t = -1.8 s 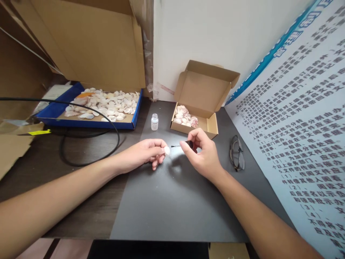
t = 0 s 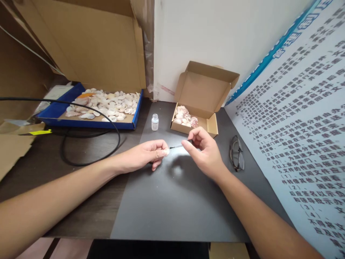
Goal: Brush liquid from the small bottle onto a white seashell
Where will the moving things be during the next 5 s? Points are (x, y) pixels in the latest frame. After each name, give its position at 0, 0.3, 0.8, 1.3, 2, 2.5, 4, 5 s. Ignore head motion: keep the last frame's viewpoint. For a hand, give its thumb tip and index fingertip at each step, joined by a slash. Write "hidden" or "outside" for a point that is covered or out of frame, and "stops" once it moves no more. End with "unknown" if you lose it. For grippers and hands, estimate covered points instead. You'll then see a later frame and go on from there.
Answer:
right hand: (183, 142)/(191, 142) (184, 141)/(193, 142) (183, 142)/(191, 143) (179, 148)/(188, 149) (179, 148)/(189, 148) (180, 147)/(189, 146) (183, 143)/(193, 144) (179, 145)/(190, 146)

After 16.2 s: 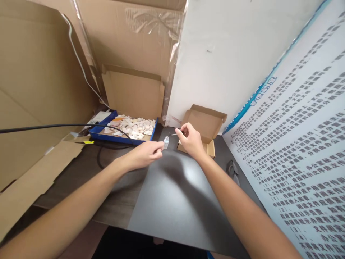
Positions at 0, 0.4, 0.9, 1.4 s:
black bottle cap with brush: (181, 132) (176, 132) (171, 131) (170, 132)
left hand: (159, 152)/(155, 153) (167, 158)/(157, 161) (160, 160)/(161, 160) (166, 147)/(163, 142)
right hand: (177, 130)/(183, 134) (171, 129)/(177, 132) (164, 131)/(169, 132) (164, 132)/(169, 134)

